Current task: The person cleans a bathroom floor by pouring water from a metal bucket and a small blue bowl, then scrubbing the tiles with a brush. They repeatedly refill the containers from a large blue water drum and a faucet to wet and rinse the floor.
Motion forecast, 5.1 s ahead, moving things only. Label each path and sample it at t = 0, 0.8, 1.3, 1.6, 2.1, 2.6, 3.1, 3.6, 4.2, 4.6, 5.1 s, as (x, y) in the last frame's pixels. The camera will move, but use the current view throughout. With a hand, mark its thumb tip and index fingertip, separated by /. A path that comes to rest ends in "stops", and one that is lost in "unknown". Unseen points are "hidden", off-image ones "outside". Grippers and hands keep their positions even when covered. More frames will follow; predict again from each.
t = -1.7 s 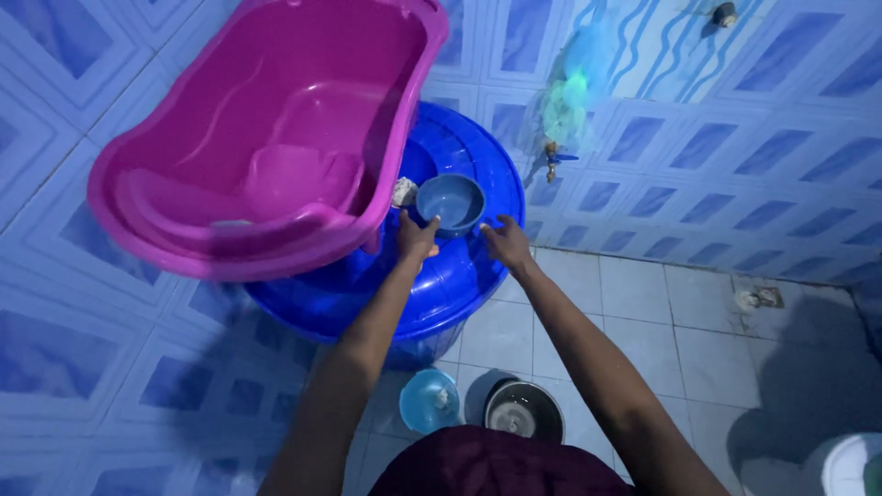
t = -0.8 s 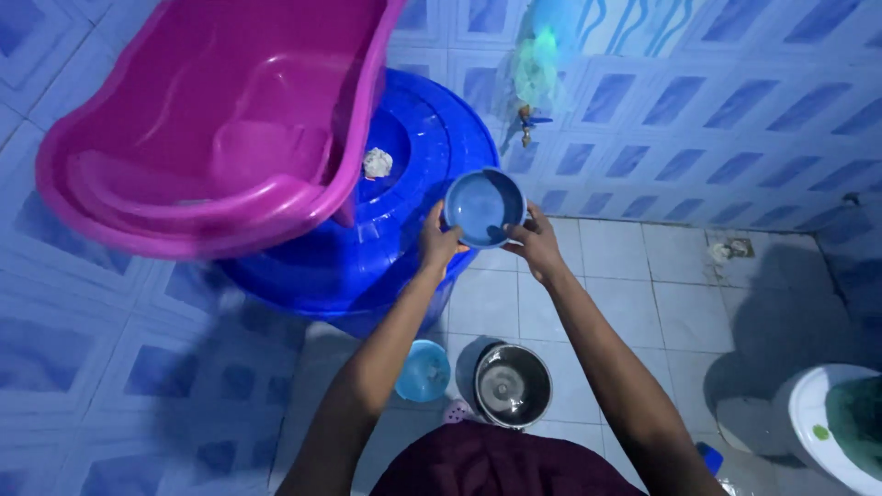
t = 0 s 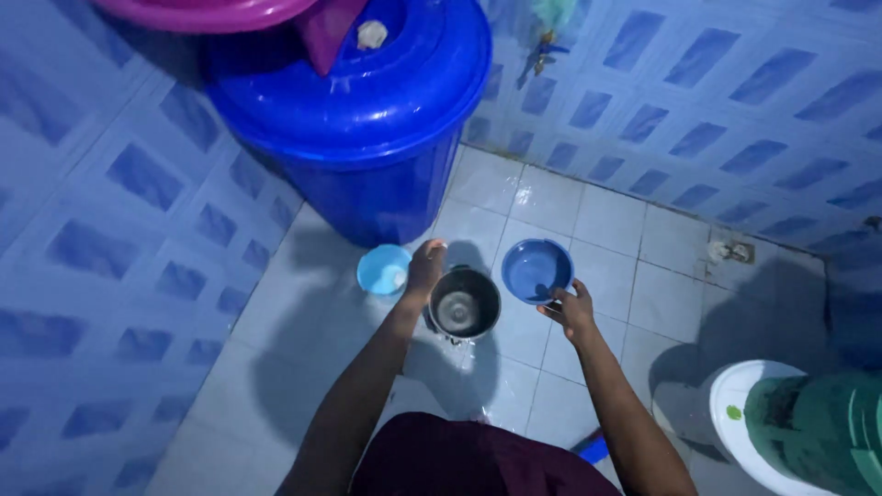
small blue bowl: (537, 271) (522, 323) (489, 319) (481, 321) (471, 308) (461, 295) (460, 296) (463, 311) (463, 331) (470, 337) (517, 360)
left hand: (443, 245)/(441, 241) (399, 296)/(397, 287) (414, 319)/(410, 304) (444, 339)/(439, 321) (453, 320)/(450, 305) (446, 314)/(448, 297) (449, 317)/(444, 298) (444, 309)/(427, 297) (449, 334)/(449, 317) (454, 341)/(456, 323) (499, 361)/(508, 344)
right hand: (553, 291)/(571, 278) (534, 344)/(551, 330) (499, 335)/(519, 323) (486, 331)/(507, 319) (467, 314)/(486, 296) (467, 299)/(472, 284) (468, 301)/(468, 304) (477, 317)/(471, 310) (476, 344)/(475, 333) (538, 373)/(553, 363) (597, 471)/(624, 492)

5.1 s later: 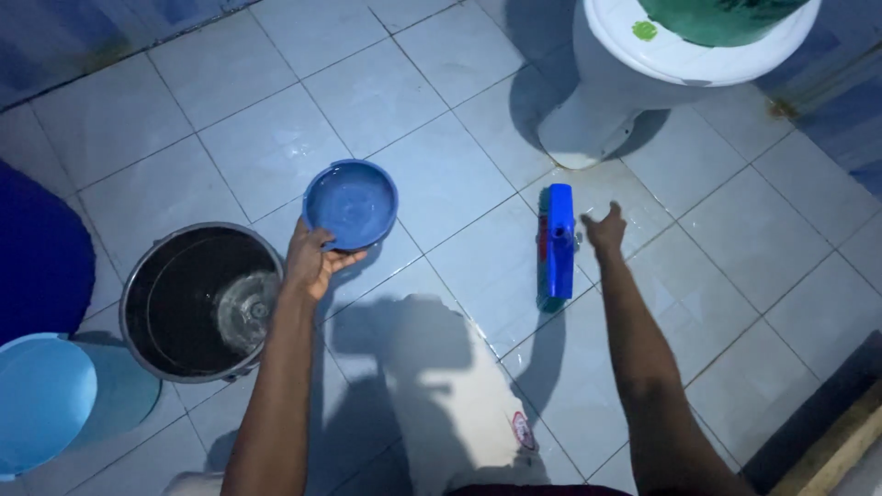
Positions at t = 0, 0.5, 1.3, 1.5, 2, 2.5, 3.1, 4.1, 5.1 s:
small blue bowl: (350, 205) (434, 198) (409, 207) (342, 216) (58, 391) outside outside outside outside
blue brush with teal and red bristles: (557, 244) (576, 221) (525, 233) (483, 205) (199, 244) outside outside outside outside
left hand: (331, 236)/(322, 205) (414, 221)/(406, 190) (385, 237)/(371, 205) (320, 250)/(304, 219) (47, 458)/(4, 430) outside outside outside outside
right hand: (576, 215)/(614, 199) (539, 237)/(583, 218) (520, 231)/(557, 219) (492, 206)/(520, 184) (301, 186)/(294, 153) outside outside outside outside

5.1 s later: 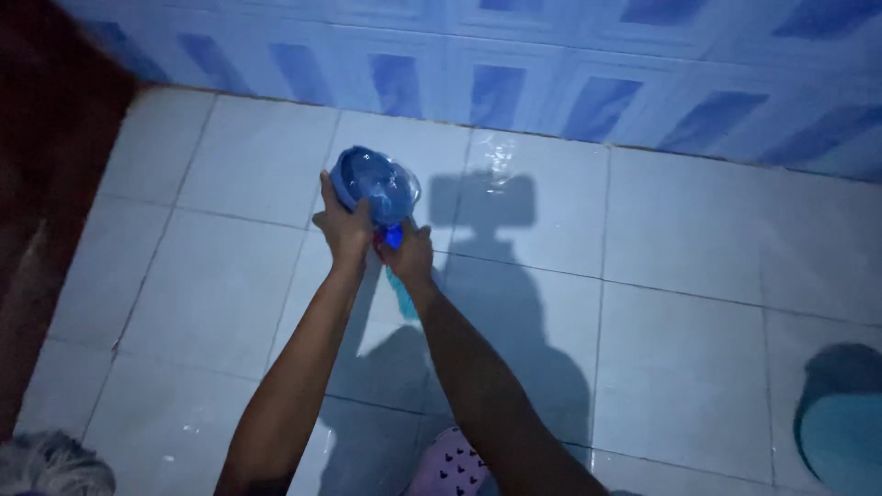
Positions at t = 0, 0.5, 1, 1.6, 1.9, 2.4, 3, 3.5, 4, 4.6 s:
small blue bowl: (371, 186) (476, 207) (499, 242) (533, 285) (579, 288) (499, 268) (701, 173) (706, 295) (692, 344) outside
blue brush with teal and red bristles: (394, 255) (575, 213) (666, 304) (742, 405) (618, 375) (617, 355) (657, 292) (752, 451) outside outside
left hand: (365, 200)/(321, 172) (458, 222)/(442, 192) (480, 263)/(469, 228) (512, 295)/(503, 248) (552, 305)/(544, 252) (489, 279)/(464, 240) (692, 176)/(674, 128) (685, 294)/(677, 254) (672, 341)/(668, 296) outside
right hand: (376, 242)/(391, 218) (555, 213)/(588, 202) (620, 299)/(645, 300) (679, 382)/(713, 377) (587, 347)/(612, 339) (581, 339)/(609, 333) (600, 282)/(651, 270) (679, 414)/(714, 420) outside outside

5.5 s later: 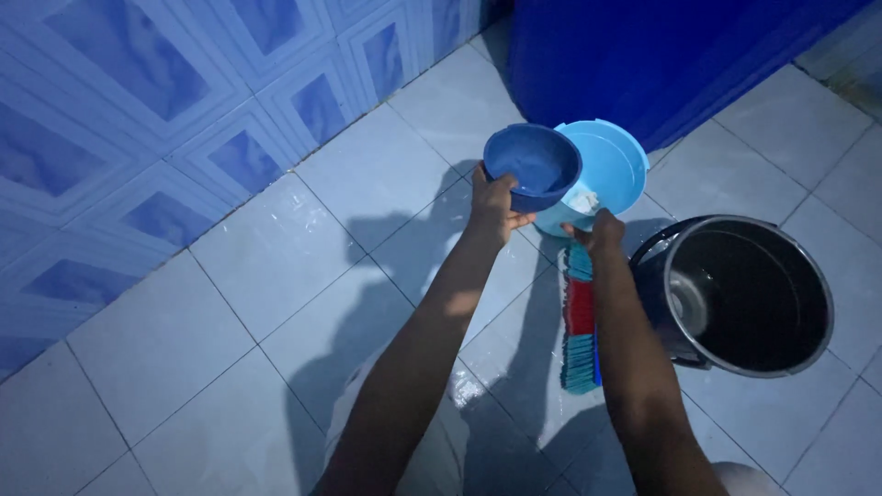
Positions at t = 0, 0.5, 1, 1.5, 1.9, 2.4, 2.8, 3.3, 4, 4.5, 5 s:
small blue bowl: (532, 167) (521, 159) (484, 125) (475, 112) (488, 122) (588, 189) (653, 237) (672, 238) (649, 208) (554, 154) (450, 109)
light blue plastic bucket: (593, 174) (571, 156) (355, 178) (259, 233) (312, 225) stops
dark bucket with silver rim: (737, 296) (737, 296) (737, 296) (737, 296) (737, 296) (737, 296) (755, 293) (755, 293) (782, 269) (684, 194) (455, 145)
left hand: (515, 179)/(487, 161) (505, 174)/(483, 153) (468, 146)/(436, 129) (463, 132)/(422, 121) (473, 143)/(435, 131) (569, 202)/(548, 174) (632, 242)/(616, 215) (651, 246)/(632, 216) (628, 217)/(607, 186) (536, 168)/(502, 142) (434, 124)/(398, 105)
right hand: (600, 208)/(595, 204) (572, 203)/(565, 203) (399, 214)/(406, 215) (331, 240)/(332, 245) (395, 245)/(391, 235) (723, 224)/(740, 214) (787, 311)/(812, 330) (728, 339)/(710, 342) (753, 321)/(736, 305) (679, 246)/(665, 241) (477, 179)/(466, 178)

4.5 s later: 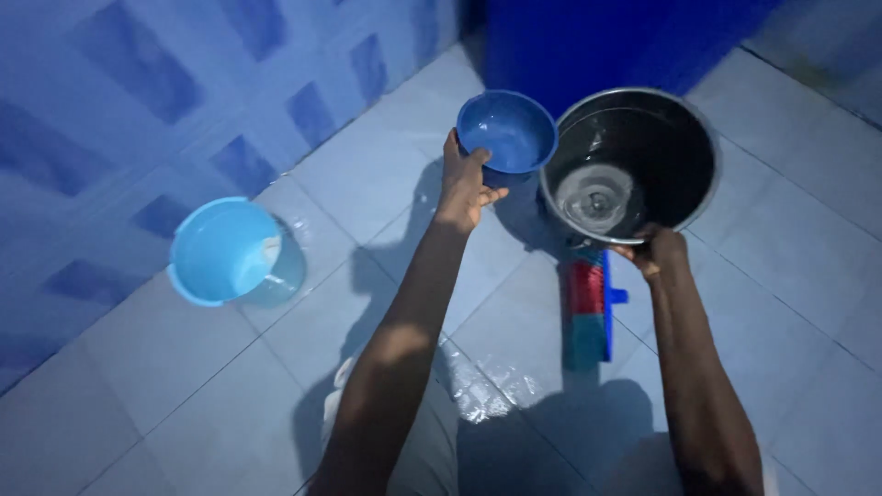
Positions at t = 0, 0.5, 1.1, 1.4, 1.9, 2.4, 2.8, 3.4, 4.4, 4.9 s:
small blue bowl: (506, 136) (404, 98) (412, 84) (434, 89) (488, 121) (498, 175) (488, 157) (498, 134) (507, 144) (504, 160)
blue brush with teal and red bristles: (591, 295) (591, 295) (591, 295) (591, 295) (591, 257) (540, 238) (542, 228) (456, 223) (537, 182) (673, 262)
dark bucket with silver rim: (628, 168) (416, 136) (352, 130) (361, 149) stops
left hand: (488, 150)/(458, 129) (388, 112)/(357, 98) (396, 99)/(366, 90) (422, 105)/(397, 86) (475, 131)/(455, 109) (491, 174)/(473, 179) (478, 173)/(451, 145) (481, 139)/(435, 115) (497, 147)/(463, 157) (493, 171)/(464, 163)
right hand: (643, 227)/(631, 223) (447, 172)/(437, 172) (405, 145)/(394, 137) (472, 177)/(476, 159) (592, 275)/(633, 281) (517, 256)/(553, 239) (510, 254)/(537, 231) (480, 247)/(488, 232) (540, 178)/(576, 170) (647, 274)/(687, 286)

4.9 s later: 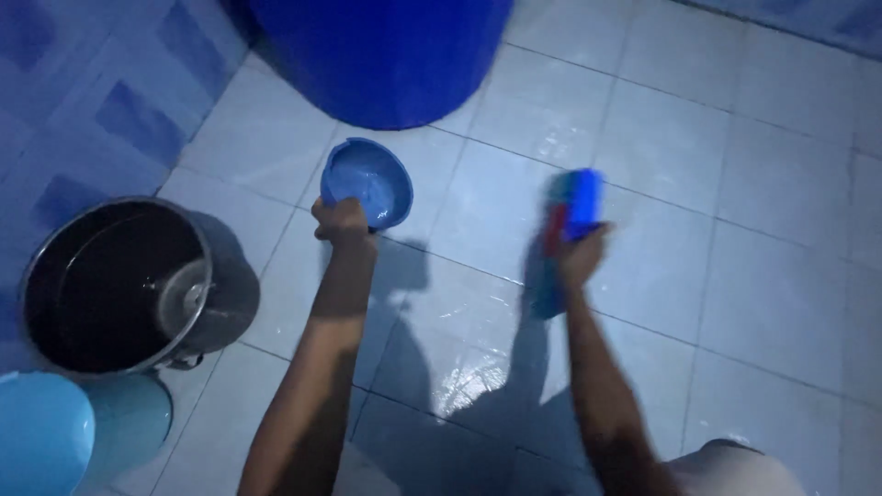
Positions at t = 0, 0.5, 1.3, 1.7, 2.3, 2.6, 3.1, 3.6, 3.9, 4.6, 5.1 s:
small blue bowl: (367, 185) (485, 229) (447, 207) (406, 214) (483, 246) (497, 262) (497, 249) (502, 226) (477, 182) (116, 206) (182, 218)
blue brush with teal and red bristles: (569, 234) (459, 345) (424, 307) (570, 239) (548, 440) (625, 312) (625, 286) (661, 276) (655, 240) (655, 240) hidden
left hand: (358, 203)/(325, 203) (457, 246)/(457, 206) (417, 219)/(398, 206) (387, 229)/(360, 212) (467, 237)/(448, 230) (477, 255)/(464, 242) (480, 244)/(457, 230) (479, 219)/(456, 212) (441, 182)/(434, 183) (61, 268)/(44, 262) (27, 282)/outside
right hand: (556, 238)/(596, 235) (441, 351)/(460, 331) (442, 271)/(445, 263) (562, 237)/(588, 226) (573, 411)/(554, 408) (621, 322)/(635, 301) (613, 294)/(638, 269) (635, 265)/(672, 226) (491, 181)/(493, 160) (128, 209)/(145, 149) (191, 223)/(190, 188)

